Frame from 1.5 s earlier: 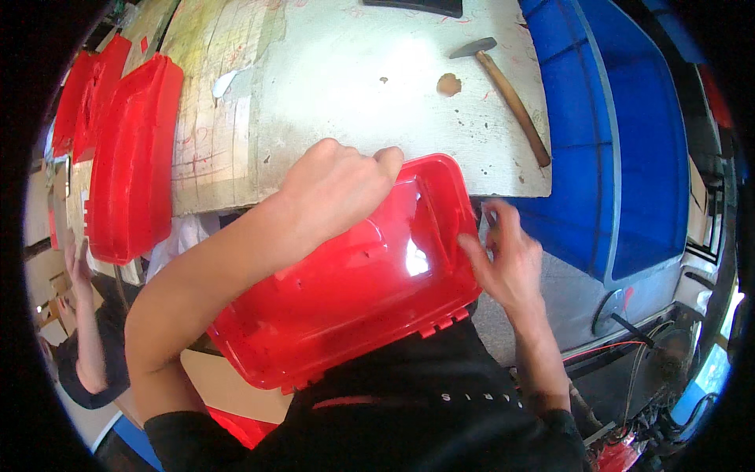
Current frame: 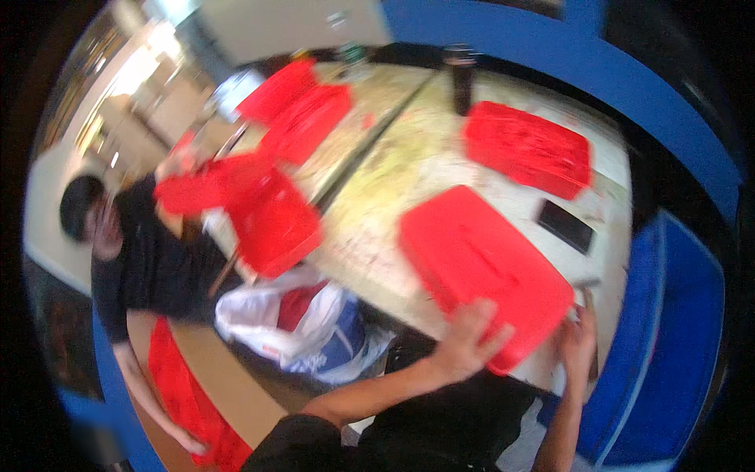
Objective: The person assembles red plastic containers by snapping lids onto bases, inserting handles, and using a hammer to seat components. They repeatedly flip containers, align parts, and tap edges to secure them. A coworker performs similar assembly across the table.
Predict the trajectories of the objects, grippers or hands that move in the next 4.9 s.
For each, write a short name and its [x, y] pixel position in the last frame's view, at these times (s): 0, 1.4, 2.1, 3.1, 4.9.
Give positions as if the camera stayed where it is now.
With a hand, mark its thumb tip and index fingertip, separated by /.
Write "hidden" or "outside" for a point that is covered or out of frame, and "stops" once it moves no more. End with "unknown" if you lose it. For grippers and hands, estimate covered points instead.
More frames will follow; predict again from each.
red plastic toolbox lid: [486, 274] [499, 278] [499, 278] [484, 277] [464, 362]
red plastic handle: hidden [305, 320] [485, 384] [529, 362] [524, 384]
red plastic handle: hidden hidden [476, 385] [482, 198] [482, 198]
yellow-handled trimming knife: [578, 304] [578, 325] stops
left hand: [493, 341]/[508, 323] [284, 331]/[296, 314] [457, 401]/[473, 380] [524, 233]/[507, 228] [424, 346]/[444, 352]
right hand: [571, 322]/[575, 308] [363, 380]/[364, 337] [484, 392]/[485, 387] [532, 360]/[532, 350] [538, 391]/[520, 394]

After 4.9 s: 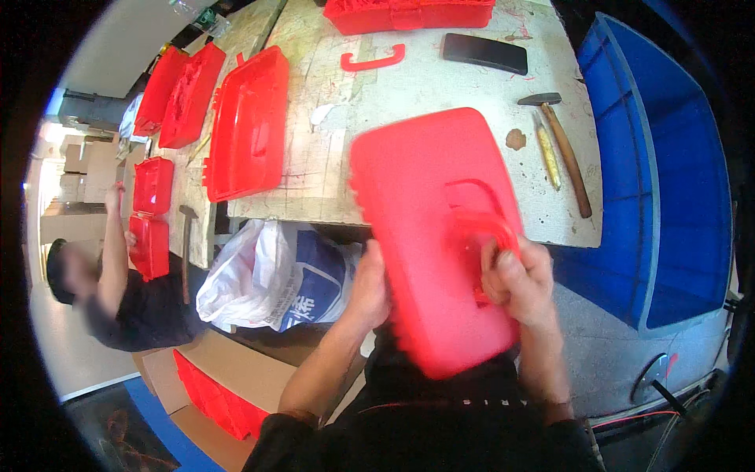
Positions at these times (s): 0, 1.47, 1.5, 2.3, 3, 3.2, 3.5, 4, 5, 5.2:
red plastic toolbox lid: [436, 242] [397, 227] [394, 231] [384, 231] [371, 276] [377, 289] [375, 297] [381, 330] [395, 247] [387, 240]
red plastic handle: [495, 242] [552, 242] [533, 240] [471, 236] [458, 274] [462, 295] [453, 301] [460, 309] [406, 248] [414, 254]
yellow-handled trimming knife: [547, 151] [547, 151] [547, 151] [547, 151] [547, 151] [547, 151] [547, 151] [547, 151] [548, 120] [526, 166]
left hand: [370, 241]/[404, 239] [335, 190]/[360, 174] [323, 186]/[348, 169] [326, 262]/[360, 240] [417, 183]/[418, 190] [412, 188]/[416, 205] [419, 208]/[423, 201] [424, 273]/[400, 215] [310, 222]/[336, 202] [322, 224]/[343, 206]
right hand: [518, 246]/[499, 258] [565, 240]/[546, 238] [525, 240]/[505, 243] [476, 240]/[458, 257] [472, 289]/[450, 279] [469, 310]/[457, 307] [452, 324]/[455, 320] [460, 329]/[457, 326] [536, 138]/[544, 124] [522, 178]/[523, 169]

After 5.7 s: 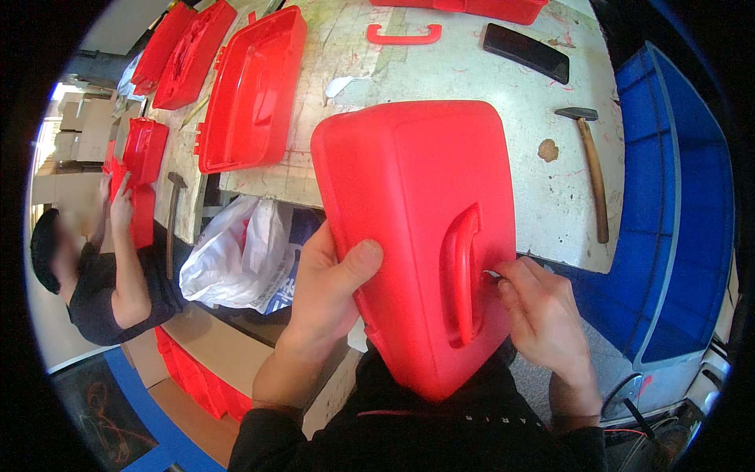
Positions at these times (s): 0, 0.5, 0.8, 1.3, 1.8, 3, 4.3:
red plastic toolbox lid: [419, 242] [419, 244] [419, 244] [392, 236] [215, 84] [236, 83] [236, 83]
red plastic toolbox lid: hidden hidden hidden hidden [697, 199] [655, 209] [411, 150]
red plastic handle: [465, 275] [471, 280] [467, 282] [452, 284] hidden hidden hidden
yellow-handled trimming knife: [494, 276] [487, 274] [487, 308] [498, 311] [559, 176] stops
left hand: [370, 248]/[375, 201] [384, 258]/[380, 206] [379, 259]/[380, 208] [390, 319]/[389, 258] [272, 53]/[257, 50] [450, 223]/[454, 201] [315, 151]/[326, 121]
right hand: [498, 281]/[503, 276] [492, 282]/[502, 287] [489, 315]/[499, 319] [498, 312]/[500, 314] [612, 304]/[609, 281] [614, 216]/[619, 185] [603, 172]/[591, 158]

